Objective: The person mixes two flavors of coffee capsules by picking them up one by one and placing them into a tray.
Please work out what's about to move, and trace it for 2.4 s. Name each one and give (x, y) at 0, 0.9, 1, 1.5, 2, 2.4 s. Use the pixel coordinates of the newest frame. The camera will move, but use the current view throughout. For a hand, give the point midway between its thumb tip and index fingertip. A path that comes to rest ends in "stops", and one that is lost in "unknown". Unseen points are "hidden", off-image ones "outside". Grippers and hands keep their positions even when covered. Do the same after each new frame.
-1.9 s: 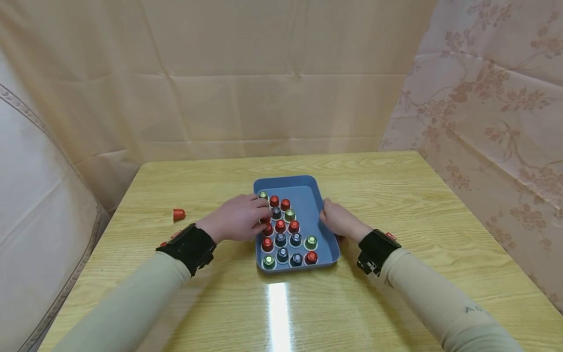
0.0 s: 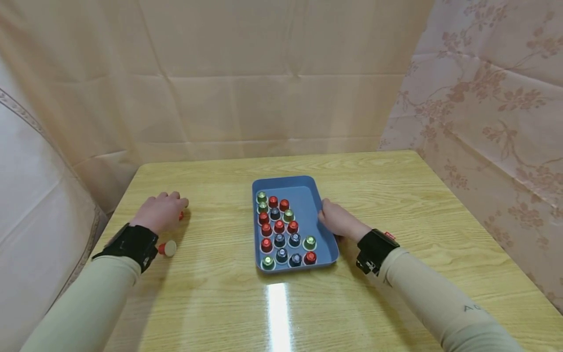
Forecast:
red coffee capsule: (180, 215) (199, 207) (202, 206) (213, 202) (239, 200) (264, 201)
left hand: (182, 213) (185, 213) (187, 211) (216, 202) (243, 203) (267, 204)

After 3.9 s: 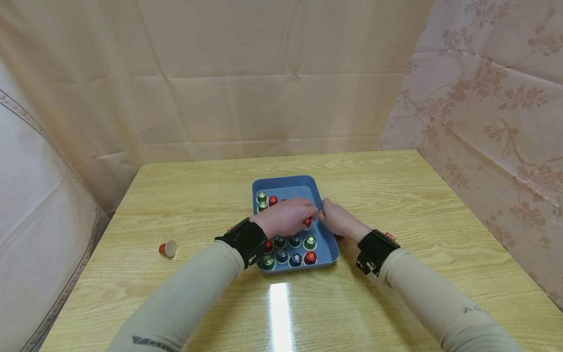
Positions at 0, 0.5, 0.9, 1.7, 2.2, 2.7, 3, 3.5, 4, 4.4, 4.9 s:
red coffee capsule: (168, 248) (168, 248) (168, 248) (168, 248) (168, 248) (168, 248) (175, 243) (185, 235) (196, 228) (218, 220) (259, 213)
left hand: (312, 224) (310, 226) (304, 225) (262, 220) (227, 223) (188, 241) (175, 245) (175, 246) (199, 229) (226, 223) (263, 222)

